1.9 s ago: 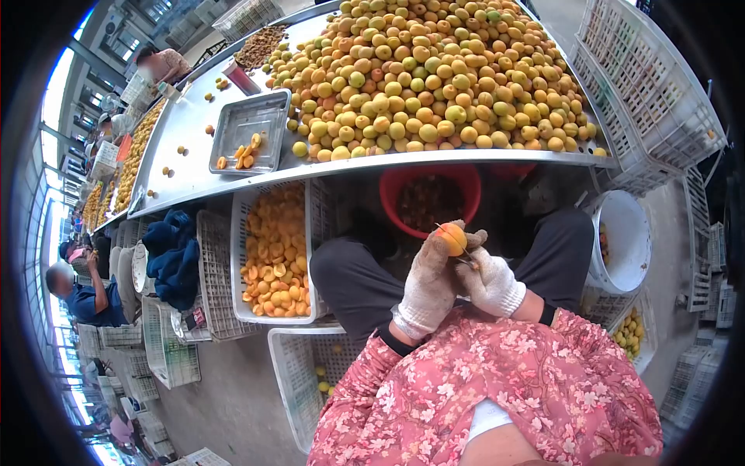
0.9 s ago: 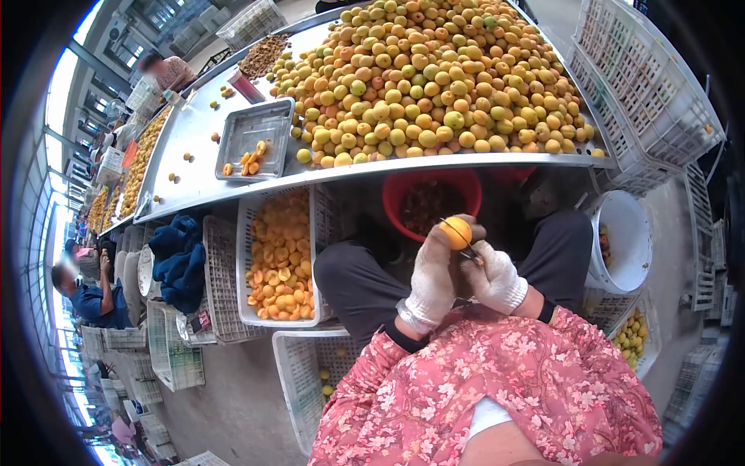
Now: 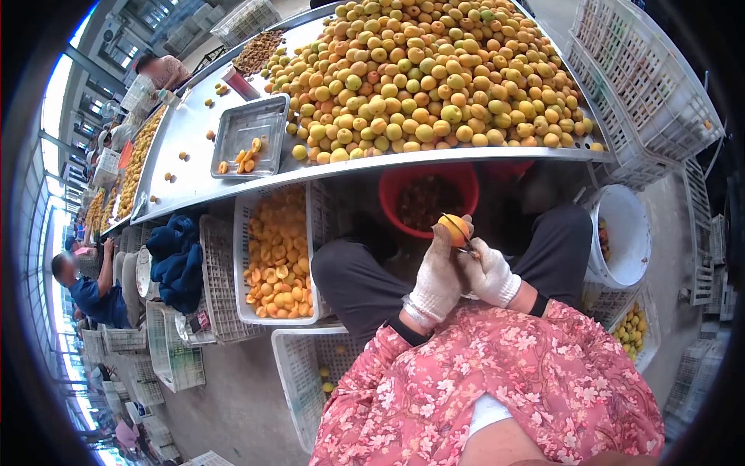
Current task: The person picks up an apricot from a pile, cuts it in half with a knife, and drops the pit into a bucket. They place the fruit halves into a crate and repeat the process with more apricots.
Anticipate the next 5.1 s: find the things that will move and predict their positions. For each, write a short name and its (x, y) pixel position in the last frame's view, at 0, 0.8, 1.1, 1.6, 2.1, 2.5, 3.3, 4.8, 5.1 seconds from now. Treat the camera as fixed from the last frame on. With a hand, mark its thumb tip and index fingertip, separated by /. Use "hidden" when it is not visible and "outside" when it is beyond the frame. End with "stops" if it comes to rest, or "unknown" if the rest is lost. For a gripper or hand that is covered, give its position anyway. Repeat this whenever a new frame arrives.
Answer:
curved knife with red handle: (468, 246) (466, 253) (466, 260) (476, 265) (487, 244) (475, 231) (472, 226) (506, 198) (502, 206)
orange apricot: (453, 231) (446, 239) (451, 245) (460, 247) (469, 244) (455, 254) (451, 262) (465, 267) (469, 266)
left hand: (432, 226)/(471, 222) (451, 242)/(448, 223) (457, 248)/(458, 230) (467, 261)/(464, 229) (467, 261)/(463, 228) (451, 249)/(457, 235) (443, 249)/(455, 243) (473, 275)/(470, 246) (476, 274)/(474, 245)
right hand: (460, 259)/(459, 244) (457, 264)/(456, 251) (458, 271)/(456, 274) (464, 273)/(474, 235) (476, 259)/(474, 230) (467, 256)/(460, 242) (462, 239)/(460, 246) (492, 183)/(485, 194) (490, 192)/(487, 204)

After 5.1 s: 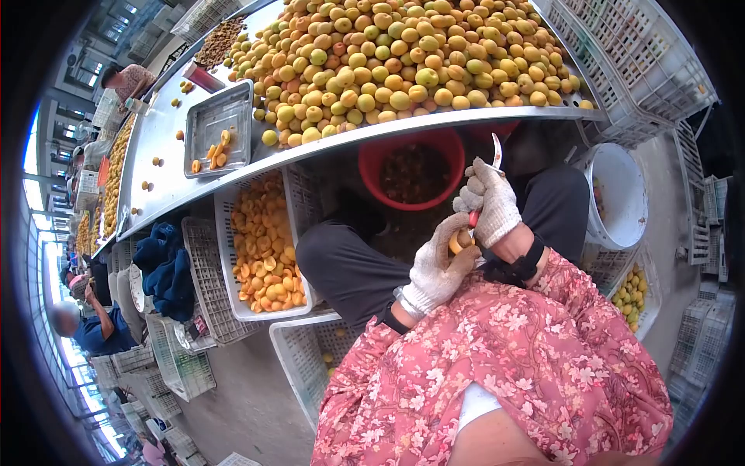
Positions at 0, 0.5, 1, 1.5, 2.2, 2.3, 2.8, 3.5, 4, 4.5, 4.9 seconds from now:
curved knife with red handle: (492, 172) (496, 174) (449, 181) (470, 197) (519, 166) (524, 164) (511, 173) (522, 161) (493, 180) (479, 207) (459, 210)
orange apricot: (461, 241) (460, 243) (452, 238) (244, 222) hidden hidden hidden hidden hidden hidden hidden
yellow apricot: hidden hidden hidden hidden hidden hidden hidden (484, 85) (466, 188) (456, 209) (437, 216)
left hand: (470, 249)/(464, 218) (449, 221)/(461, 212) (454, 227)/(454, 212) (249, 221)/(236, 214) (499, 89)/(502, 75) (509, 86)/(513, 73) (511, 69)/(515, 56) (486, 81)/(484, 81) (458, 182)/(468, 174) (464, 214)/(458, 193) (445, 213)/(442, 206)
right hand: (477, 159)/(475, 172) (490, 147)/(486, 161) (437, 202)/(440, 187) (456, 211)/(462, 212) (507, 169)/(508, 172) (511, 166)/(512, 170) (502, 176)/(502, 184) (518, 162)/(509, 170) (492, 197)/(485, 199) (475, 224)/(473, 220) (452, 222)/(450, 225)

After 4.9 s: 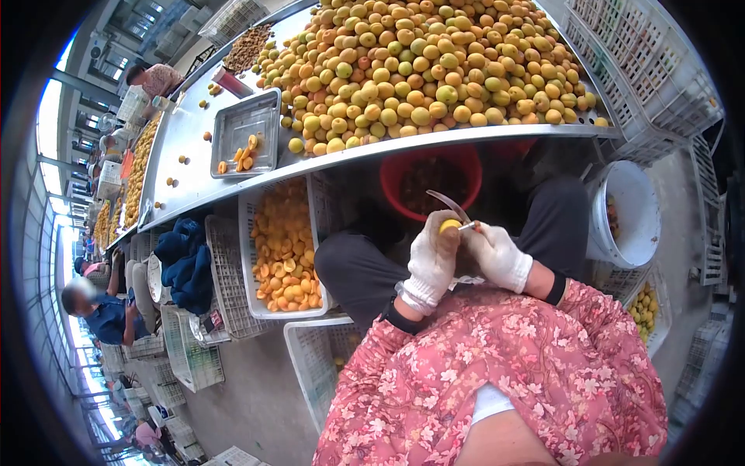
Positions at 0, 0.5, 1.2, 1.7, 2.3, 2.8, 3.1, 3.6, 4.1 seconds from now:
curved knife with red handle: (470, 224) (481, 225) (473, 242) (470, 238) (473, 235) (470, 233) (470, 234) (465, 226) (466, 224)
left hand: (455, 226)/(454, 219) (410, 215)/(459, 211) (422, 225)/(453, 210) (428, 214)/(457, 199) (422, 211)/(458, 196) (428, 209)/(468, 202) (424, 204)/(468, 205) (428, 210)/(457, 201) (459, 219)/(453, 206)
right hand: (463, 234)/(461, 237) (482, 236)/(476, 247) (465, 257)/(469, 257) (461, 254)/(467, 244) (465, 250)/(470, 237) (462, 247)/(466, 235) (461, 244)/(465, 231) (462, 241)/(467, 234) (464, 238)/(457, 225)

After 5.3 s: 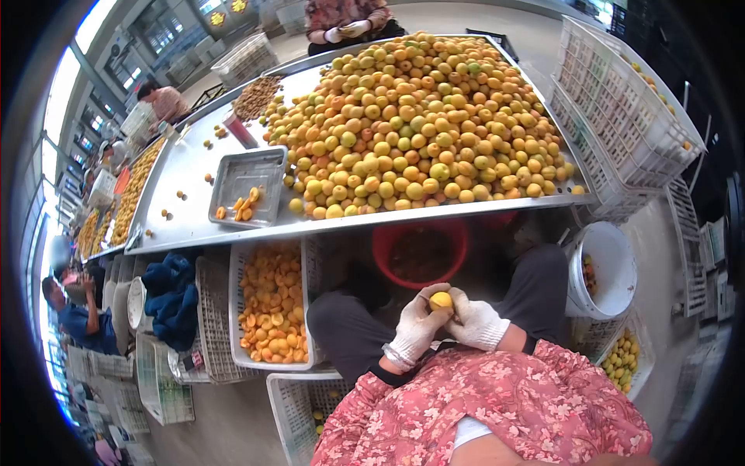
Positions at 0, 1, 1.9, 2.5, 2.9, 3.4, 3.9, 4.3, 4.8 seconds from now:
curved knife with red handle: hidden (460, 267) (452, 265) (439, 252) (432, 277) (460, 262) (437, 289) (452, 291) (472, 293)
left hand: (449, 312)/(449, 287) (447, 308)/(446, 278) (446, 298)/(446, 279) (434, 268)/(445, 259) (419, 283)/(439, 265) (472, 305)/(462, 273) (435, 293)/(456, 290) (420, 281)/(446, 278) (418, 286)/(441, 277)
right hand: (446, 320)/(451, 288) (452, 286)/(452, 273) (443, 266)/(447, 264) (436, 258)/(443, 255) (432, 272)/(441, 269) (447, 262)/(453, 262) (436, 286)/(444, 280) (442, 285)/(448, 282) (443, 317)/(449, 280)

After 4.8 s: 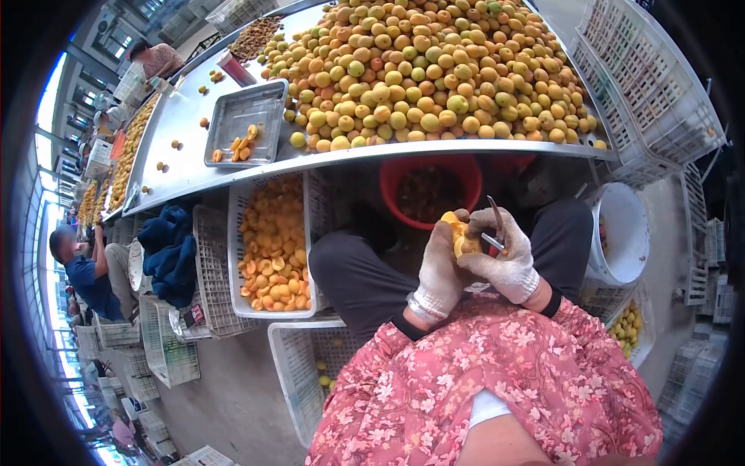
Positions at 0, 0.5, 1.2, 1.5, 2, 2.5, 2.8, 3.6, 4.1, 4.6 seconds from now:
curved knife with red handle: (499, 235) (482, 246) (492, 236) (509, 242) (520, 203) (537, 207) (506, 212) hidden hidden hidden
yellow apricot: (459, 234) (448, 238) (460, 241) (454, 243) (443, 245) (285, 242) hidden hidden hidden hidden
apricot half: hidden hidden (469, 238) (465, 242) (474, 235) (472, 217) (472, 217) hidden hidden (465, 268)
left hand: (438, 223)/(462, 215) (440, 227)/(449, 215) (462, 249)/(462, 227) (451, 243)/(455, 231) (453, 242)/(456, 231) (290, 229)/(281, 222) (311, 212)/(306, 205) (358, 213)/(351, 200) (358, 213)/(350, 200) (349, 222)/(343, 221)
right hand: (465, 261)/(474, 218) (461, 266)/(462, 233) (470, 249)/(468, 225) (481, 256)/(476, 237) (495, 210)/(492, 209) (516, 201)/(519, 204) (499, 194)/(500, 198) (485, 246)/(486, 246) (486, 256)/(488, 254) (463, 270)/(464, 265)

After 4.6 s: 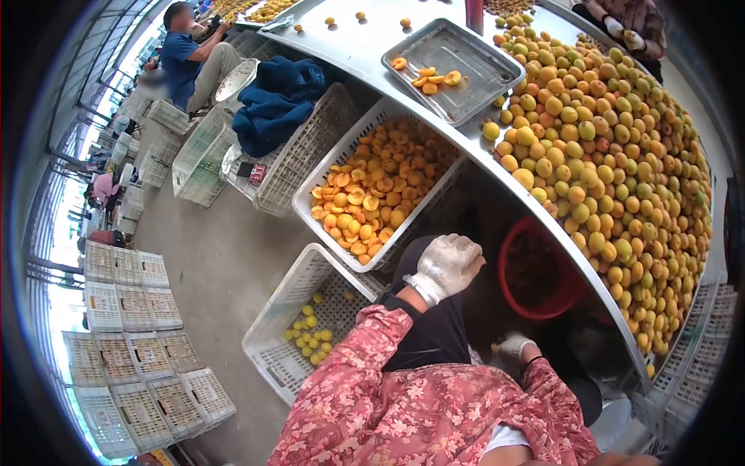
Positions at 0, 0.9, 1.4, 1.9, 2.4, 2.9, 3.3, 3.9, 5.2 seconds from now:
curved knife with red handle: hidden (589, 387) (588, 414) (598, 396) (591, 385) (597, 418) (589, 412) (582, 393) (597, 391)
apricot half: (495, 347) (514, 355) (516, 372) (517, 376) (522, 379) (516, 374) (515, 374) (509, 379) (537, 319)
left hand: (480, 260)/(477, 254) (518, 368)/(526, 349) (521, 397)/(535, 373) (517, 396)/(533, 377) (517, 394)/(541, 380) (527, 396)/(536, 380) (526, 397)/(535, 381) (518, 400)/(527, 382) (556, 304)/(558, 322)
right hand: (494, 350)/(497, 345) (572, 374)/(570, 369) (577, 395)/(584, 389) (597, 379)/(590, 377) (596, 364)/(582, 370) (595, 401)/(592, 398) (581, 393)/(582, 390) (569, 376)/(568, 376) (601, 374)/(587, 380)

